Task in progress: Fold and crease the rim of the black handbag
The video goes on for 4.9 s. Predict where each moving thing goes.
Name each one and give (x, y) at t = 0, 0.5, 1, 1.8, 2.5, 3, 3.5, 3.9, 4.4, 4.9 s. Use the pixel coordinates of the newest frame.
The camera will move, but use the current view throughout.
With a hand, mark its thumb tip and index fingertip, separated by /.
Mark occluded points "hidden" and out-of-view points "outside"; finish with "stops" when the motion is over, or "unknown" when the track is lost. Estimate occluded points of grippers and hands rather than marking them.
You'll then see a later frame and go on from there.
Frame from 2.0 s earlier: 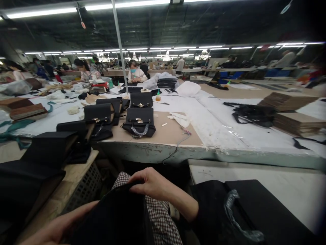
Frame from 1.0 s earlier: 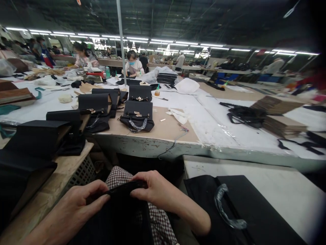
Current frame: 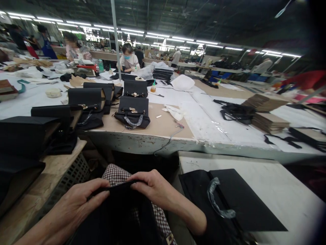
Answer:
black handbag: (121, 216) (119, 213) (117, 220) (115, 226) (117, 231) (117, 230) (115, 225) (103, 213) (110, 227) (112, 232)
left hand: (111, 191)/(114, 190) (112, 190)/(114, 189) (114, 194)/(115, 195) (113, 196)/(114, 198) (114, 200)/(114, 203) (112, 200)/(112, 200) (113, 194)/(119, 187) (106, 182)/(113, 175) (108, 201)/(110, 200) (112, 198)/(112, 203)
right hand: (133, 185)/(124, 184) (130, 186)/(127, 179) (127, 192)/(125, 185) (122, 197)/(123, 193) (121, 199)/(121, 198) (121, 194)/(127, 193) (127, 193)/(127, 183) (124, 181)/(120, 175) (122, 198)/(118, 194) (117, 195)/(116, 194)

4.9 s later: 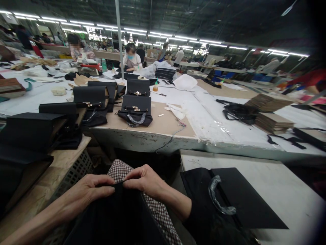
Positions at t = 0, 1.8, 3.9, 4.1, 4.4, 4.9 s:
black handbag: (118, 219) (135, 220) hidden (160, 208) (152, 223) (147, 227)
left hand: (118, 188)/(117, 193) (121, 197)/(129, 184) unknown
right hand: (123, 186)/(122, 186) (170, 243)/(147, 222) unknown

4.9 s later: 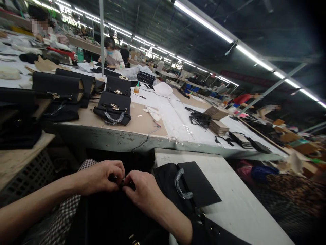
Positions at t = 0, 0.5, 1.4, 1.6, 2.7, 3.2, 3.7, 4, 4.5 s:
black handbag: (116, 219) (115, 222) (116, 221) (115, 221) hidden hidden (124, 220) (121, 225) (96, 233)
right hand: (126, 189)/(126, 185) (129, 191)/(129, 188) (134, 188)/(132, 188) (133, 187)/(131, 187) unknown

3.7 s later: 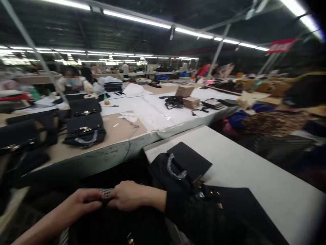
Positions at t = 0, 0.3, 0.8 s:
black handbag: (115, 226) (113, 232) outside
left hand: (101, 209)/(105, 206) (81, 220)/(78, 228) (62, 239)/(65, 242)
right hand: (104, 210)/(110, 207) (108, 207)/(113, 208) (85, 218)/(93, 219)

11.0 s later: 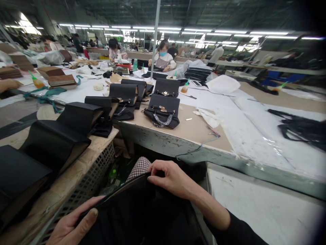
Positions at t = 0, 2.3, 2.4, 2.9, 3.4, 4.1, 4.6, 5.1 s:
black handbag with wrapped handle: (135, 216) (140, 218) (140, 220) (138, 219) (142, 215) (152, 200) (164, 206) (165, 217)
right hand: (150, 179)/(154, 180) (151, 179)/(152, 181) (151, 179)/(152, 182) (152, 181)/(152, 183) (151, 181)/(152, 183) (172, 231)/(175, 185) (232, 230)/(224, 229) (217, 238)/(201, 222)

